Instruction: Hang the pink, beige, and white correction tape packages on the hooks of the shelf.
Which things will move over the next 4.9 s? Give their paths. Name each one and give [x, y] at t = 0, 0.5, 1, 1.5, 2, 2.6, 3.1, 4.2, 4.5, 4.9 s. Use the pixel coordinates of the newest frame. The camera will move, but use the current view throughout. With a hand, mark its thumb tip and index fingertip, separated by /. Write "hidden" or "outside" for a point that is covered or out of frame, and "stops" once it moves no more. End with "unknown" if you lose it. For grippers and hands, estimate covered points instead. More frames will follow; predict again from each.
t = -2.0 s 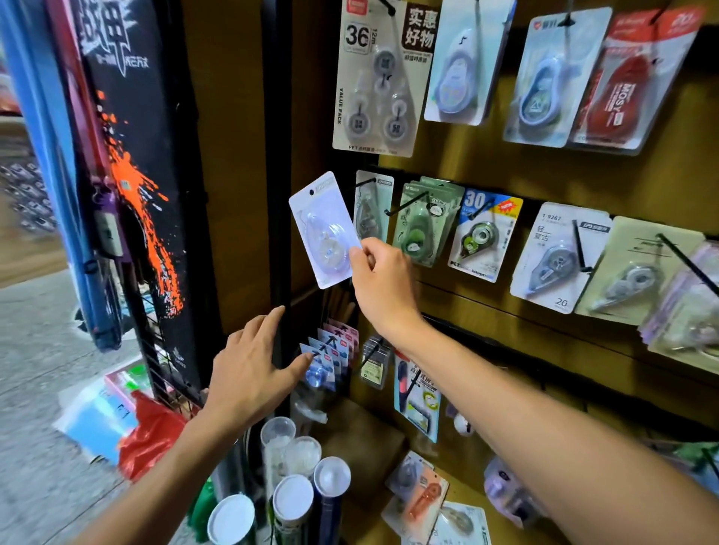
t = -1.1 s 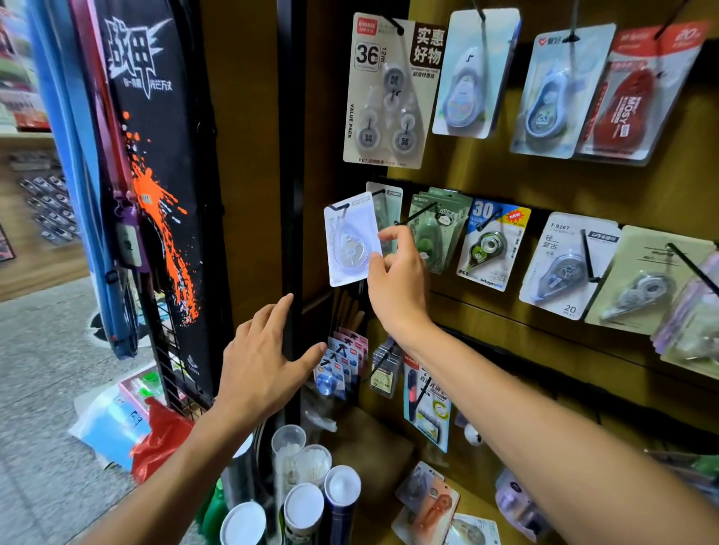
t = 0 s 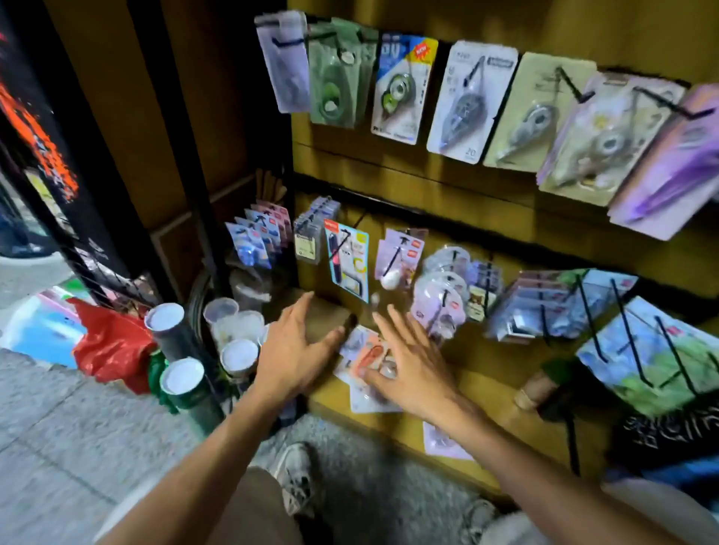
orange correction tape package: [370, 355] [370, 355] [370, 355] [362, 398] [349, 395] [367, 384] [360, 383] [352, 225] [346, 203] [335, 202]
white package with pink correction tape: [372, 396] [372, 396] [372, 396] [367, 446] [364, 429] [371, 427] [401, 460] [416, 263] [408, 243] [396, 240]
white 20m package with beige correction tape: [394, 363] [394, 363] [394, 363] [394, 363] [387, 374] [392, 399] [401, 414] [521, 249] [486, 143] [470, 152]
left hand: [351, 335]/[317, 302] [372, 409]/[350, 392] [365, 410]/[350, 412] [358, 422]/[354, 424] [340, 421]/[338, 416] [360, 420]/[359, 410] [369, 440]/[365, 410] [386, 301]/[383, 290] [376, 277]/[371, 264] [365, 274]/[358, 259]
right hand: [362, 372]/[378, 314] [397, 429]/[408, 393] [370, 402]/[361, 368] [373, 429]/[356, 412] [396, 387]/[400, 372] [405, 414]/[386, 398] [396, 409]/[428, 356] [519, 229]/[520, 228] [499, 120]/[507, 119] [500, 132]/[527, 130]

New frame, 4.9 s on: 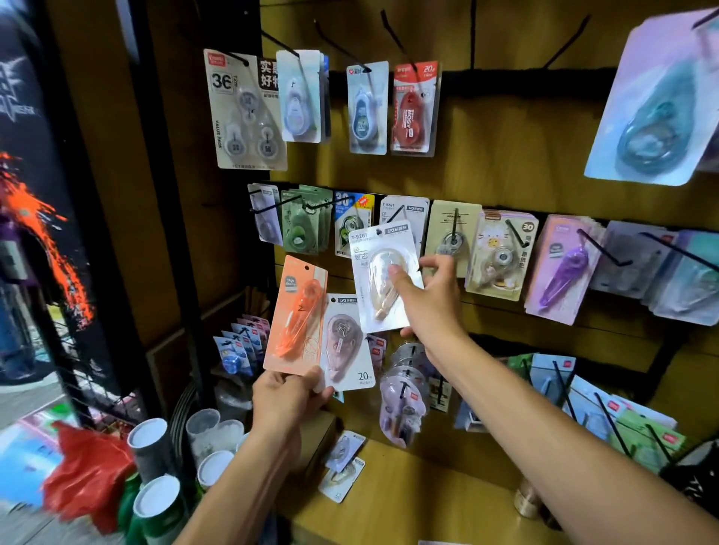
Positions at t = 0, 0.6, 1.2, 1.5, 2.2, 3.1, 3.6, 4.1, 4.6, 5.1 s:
orange correction tape package: [298, 316] [290, 303] [265, 297] [210, 319] [174, 307] [197, 298] [382, 300] [615, 329] [615, 331] [605, 318]
white package with pink correction tape: [345, 343] [338, 328] [315, 316] [305, 301] [231, 237] [261, 216] stops
white 20m package with beige correction tape: [386, 276] [400, 240] stops
left hand: [319, 373]/[314, 360] [309, 358]/[301, 343] [281, 343]/[276, 328] [226, 351]/[219, 338] [183, 346]/[179, 329] [202, 338]/[206, 324] [320, 347]/[322, 331] [504, 419]/[456, 350] [524, 420]/[466, 347] [510, 390]/[466, 324]
right hand: [398, 265]/[418, 262] [393, 279]/[404, 253] [329, 329]/[324, 336] [318, 313]/[311, 321] [241, 249]/[242, 262] [236, 290]/[244, 290] [387, 327]/[379, 321] [644, 351]/[626, 364] [650, 357]/[635, 363] [643, 340]/[631, 322]

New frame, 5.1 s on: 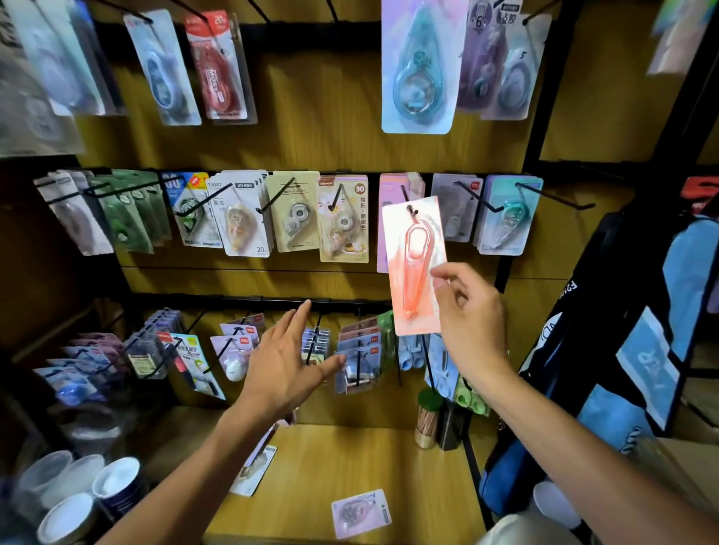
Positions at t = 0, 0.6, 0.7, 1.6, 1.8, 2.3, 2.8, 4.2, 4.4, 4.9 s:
orange correction tape package: [416, 266] [403, 233] stops
pink Moon correction tape package: [361, 514] [361, 514] [361, 514] [329, 493] [313, 490] [313, 499] [329, 502] [297, 530] [293, 506] [259, 498]
white 12m package with beige correction tape: [254, 472] [254, 472] [254, 472] [254, 472] [261, 462] [268, 498] [294, 527] [295, 504] [287, 478] [243, 451]
lavender Moon correction tape package: [261, 444] [261, 444] [261, 444] [261, 444] [261, 444] [268, 465] [285, 496] [266, 513] [254, 503] [197, 492]
left hand: [345, 352]/[305, 296] [258, 393]/[233, 356] [244, 422]/[221, 392] [252, 493]/[245, 475] [253, 485]/[245, 453] [273, 510]/[268, 478] [279, 543]/[273, 501] [266, 518]/[249, 507] [260, 513]/[254, 502] [210, 523]/[211, 499]
right hand: [439, 281]/[428, 266] [380, 337]/[392, 307] [351, 402]/[360, 368] outside/[304, 506] outside/[293, 514] [302, 532]/[302, 502] [319, 528]/[335, 496] [279, 521]/[291, 520] [279, 507]/[284, 494] [247, 504]/[254, 486]

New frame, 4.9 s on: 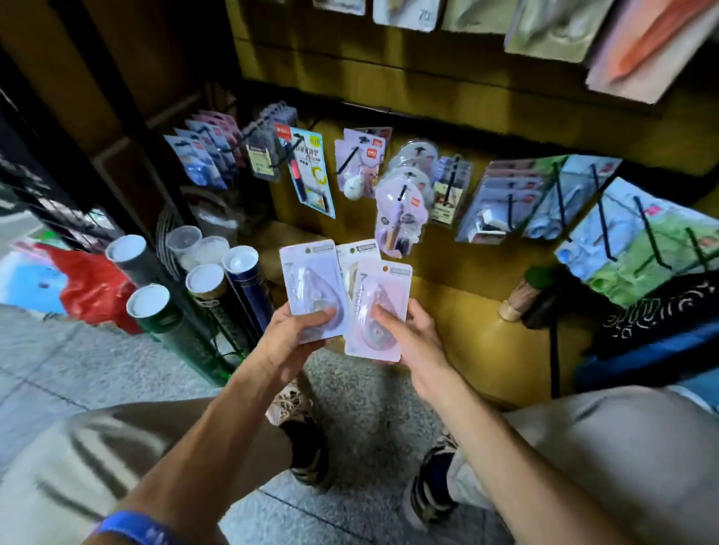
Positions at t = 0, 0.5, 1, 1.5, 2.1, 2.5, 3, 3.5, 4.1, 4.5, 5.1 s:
pink Moon correction tape package: [377, 310] [429, 172] [477, 103] outside outside outside outside outside outside outside outside
white 12m package with beige correction tape: [357, 267] [401, 101] [409, 54] [206, 17] [140, 27] [136, 41] [125, 34] [117, 45] [99, 37] [92, 41] [78, 13]
lavender Moon correction tape package: [313, 290] [333, 163] [336, 102] [147, 60] [86, 50] [84, 63] [73, 61] [65, 68] [52, 66] [48, 68] [27, 54]
left hand: [336, 316]/[335, 297] [378, 201]/[376, 178] [390, 139]/[370, 111] [196, 86]/[175, 66] [130, 73]/[114, 56] [125, 87]/[105, 65] [115, 80]/[96, 61] [108, 91]/[89, 73] [95, 89]/[77, 71] [91, 93]/[73, 77] [78, 75]/[58, 56]
right hand: [372, 312]/[376, 299] [433, 206]/[439, 180] [481, 136]/[491, 133] [289, 41]/[302, 39] outside outside outside outside outside outside outside/[146, 6]

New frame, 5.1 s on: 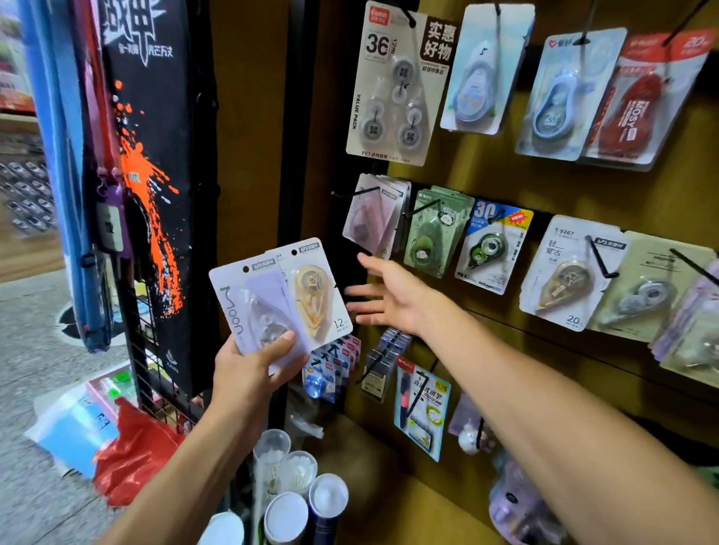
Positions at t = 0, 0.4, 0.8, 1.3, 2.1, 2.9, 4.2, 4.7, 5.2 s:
white 12m package with beige correction tape: [313, 294] [336, 287] [357, 239] [367, 250] outside [598, 327] [573, 274] stops
lavender Moon correction tape package: [258, 311] [260, 317] [264, 318] [273, 319] [570, 368] [456, 363] [389, 323] [347, 240] [342, 233]
left hand: [293, 337]/[281, 317] [294, 334]/[283, 315] [297, 333]/[281, 313] [300, 340]/[284, 316] [601, 407]/[584, 378] [488, 397]/[463, 363] [401, 341]/[404, 338] [317, 365]/[282, 313] [314, 365]/[276, 312]
right hand: [350, 271]/[349, 280] [362, 304]/[353, 316] [380, 257]/[367, 273] [390, 279]/[375, 288] outside [649, 372]/[624, 379] [430, 355]/[423, 379] [381, 265]/[375, 287] [374, 258]/[368, 282]

